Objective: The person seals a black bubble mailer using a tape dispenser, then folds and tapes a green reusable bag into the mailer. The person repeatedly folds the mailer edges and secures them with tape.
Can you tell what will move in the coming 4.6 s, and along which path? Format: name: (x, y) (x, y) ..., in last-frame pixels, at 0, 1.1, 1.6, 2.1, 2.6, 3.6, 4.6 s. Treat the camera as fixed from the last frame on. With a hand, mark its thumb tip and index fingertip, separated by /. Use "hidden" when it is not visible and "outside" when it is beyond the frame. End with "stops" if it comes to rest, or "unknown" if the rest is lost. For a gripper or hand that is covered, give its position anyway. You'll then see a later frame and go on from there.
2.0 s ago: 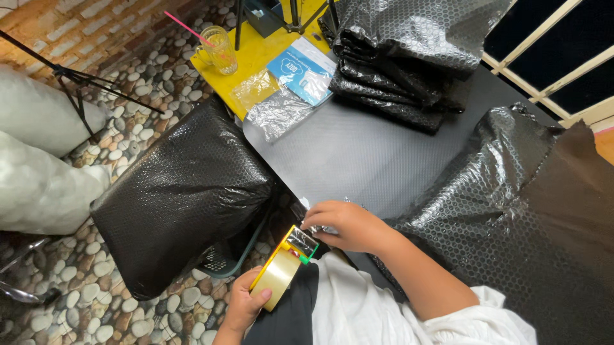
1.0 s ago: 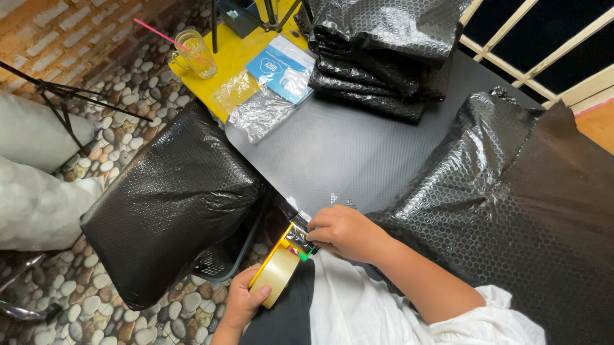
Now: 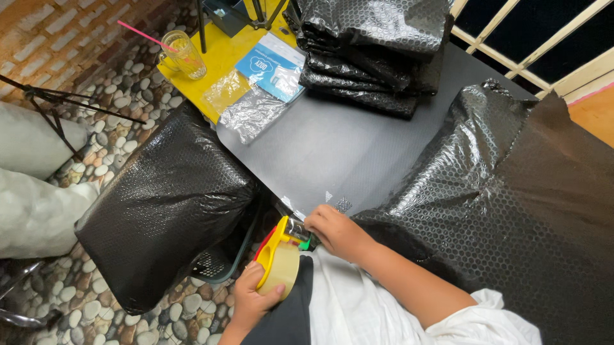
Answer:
yellow tape dispenser with tape roll: (279, 261) (282, 256) (288, 259) (283, 258) (282, 258) (265, 291) (226, 276)
clear tape strip: hidden hidden hidden hidden (297, 225) (301, 239) (269, 200)
left hand: (283, 283)/(258, 291) (297, 279)/(272, 286) (295, 279)/(272, 286) (281, 284)/(285, 277) (285, 286)/(285, 280) (257, 328)/(264, 316) (223, 298)/(229, 293)
right hand: (312, 227)/(310, 229) (310, 235)/(306, 223) (309, 236)/(309, 235) (294, 242)/(291, 243) (299, 211)/(299, 214) (303, 235)/(306, 234) (273, 194)/(277, 187)

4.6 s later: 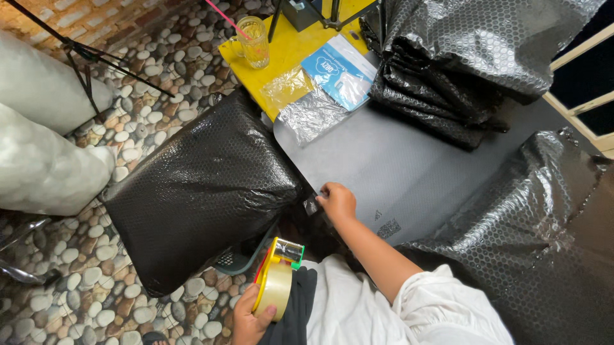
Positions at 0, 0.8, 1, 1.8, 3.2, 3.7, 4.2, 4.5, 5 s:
yellow tape dispenser with tape roll: (276, 281) (308, 289) (319, 291) (340, 294) (337, 300) (326, 304) (299, 289) (292, 279) (303, 273)
clear tape strip: hidden hidden hidden hidden (386, 254) (360, 263) (349, 176) (324, 164) (327, 160)
left hand: (275, 304)/(275, 298) (303, 314)/(294, 308) (314, 317)/(307, 310) (340, 315)/(313, 314) (327, 328)/(328, 310) (315, 331)/(319, 306) (285, 316)/(290, 290) (281, 303)/(290, 289) (292, 294)/(299, 285)
right hand: (318, 199)/(324, 193) (341, 245)/(315, 250) (360, 258)/(335, 260) (394, 275)/(398, 283) (390, 250)/(395, 227) (360, 265)/(357, 252) (336, 188)/(356, 168) (319, 176)/(333, 153) (314, 172)/(331, 147)

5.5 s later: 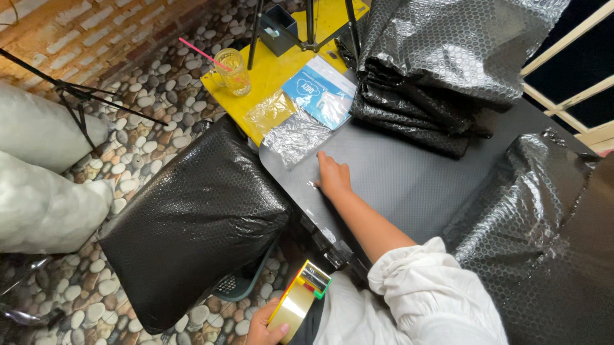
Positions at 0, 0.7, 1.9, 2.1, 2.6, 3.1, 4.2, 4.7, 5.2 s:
yellow tape dispenser with tape roll: (297, 300) (309, 297) (342, 301) (341, 301) (342, 303) (343, 302) (296, 315) (286, 300) (282, 272)
clear tape strip: hidden hidden hidden hidden hidden (409, 292) (364, 247) (334, 201) (336, 202)
left hand: (288, 323)/(295, 310) (300, 321)/(301, 312) (334, 319)/(324, 315) (335, 318)/(332, 310) (337, 322)/(334, 311) (341, 332)/(326, 324) (282, 342)/(291, 314) (276, 317)/(281, 315) (275, 285)/(272, 292)
right hand: (317, 184)/(321, 164) (334, 252)/(314, 251) (399, 291)/(400, 297) (393, 301)/(398, 292) (386, 316)/(387, 284) (420, 280)/(433, 265) (357, 256)/(370, 235) (330, 207)/(344, 180) (329, 207)/(347, 178)

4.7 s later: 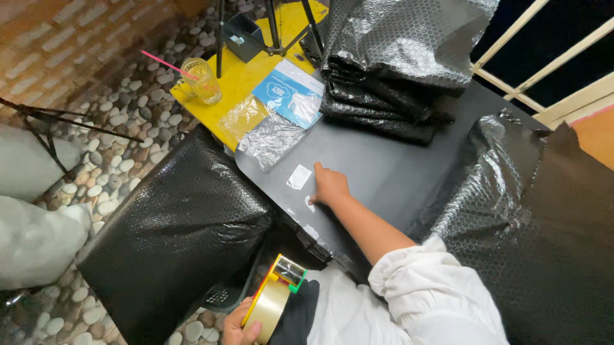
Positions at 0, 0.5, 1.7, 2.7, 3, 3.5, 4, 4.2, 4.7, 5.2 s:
yellow tape dispenser with tape roll: (272, 300) (265, 274) (260, 139) (263, 144) stops
left hand: (263, 318)/(269, 316) (259, 286)/(258, 294) (288, 159)/(272, 152) (396, 279)/(394, 281) (362, 275)/(351, 276) (388, 336)/(375, 322) outside (427, 337)/(418, 334) (447, 328)/(477, 337) (475, 333)/(484, 322)
right hand: (310, 205)/(320, 177) (309, 205)/(323, 175) (367, 222)/(367, 193) (415, 286)/(432, 247) (399, 282)/(398, 279) (372, 330)/(374, 333) outside outside outside outside/(495, 344)

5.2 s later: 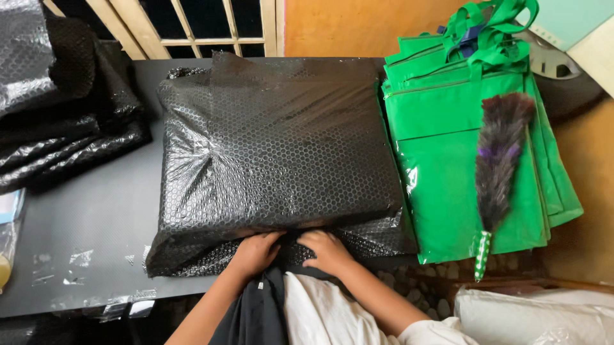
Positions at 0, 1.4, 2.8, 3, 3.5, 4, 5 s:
left hand: (280, 247)/(283, 233) (278, 250)/(269, 250) (278, 227)/(270, 218) (281, 235)/(270, 218) (156, 310)/(159, 300) (74, 344)/(65, 337) (61, 321)/(56, 315)
right hand: (304, 264)/(298, 241) (305, 229)/(302, 230) (303, 232)/(324, 222) (302, 228)/(324, 220) (308, 226)/(329, 222) stops

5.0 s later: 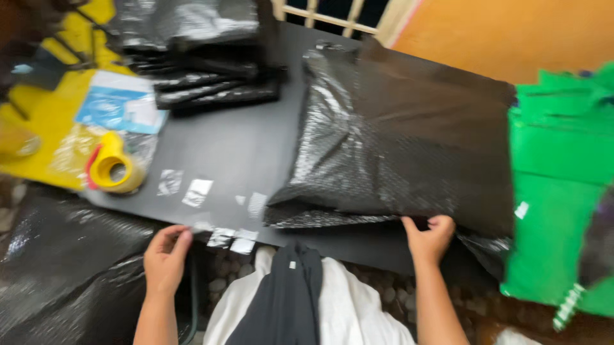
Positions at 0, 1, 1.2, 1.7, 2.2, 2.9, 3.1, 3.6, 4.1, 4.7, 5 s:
clear tape strip: (199, 228) (400, 216) (404, 216) (417, 215) (415, 203) (399, 206) stops
left hand: (189, 234)/(186, 228) (385, 221)/(389, 216) (386, 221)/(391, 216) (410, 221)/(409, 222) (408, 204)/(404, 201) (392, 202)/(395, 192) (338, 198)/(340, 194) (276, 219)/(272, 208) (296, 224)/(292, 211) (299, 231)/(309, 205) (298, 218)/(307, 207)
right hand: (407, 221)/(433, 223) (403, 228)/(435, 225) (401, 223)/(433, 222) (397, 219)/(427, 221) (402, 221)/(432, 223) (400, 216)/(404, 200) (400, 220)/(401, 200) (328, 238)/(321, 215) (309, 240)/(302, 211) (319, 218)/(322, 227) (313, 204)/(317, 207)

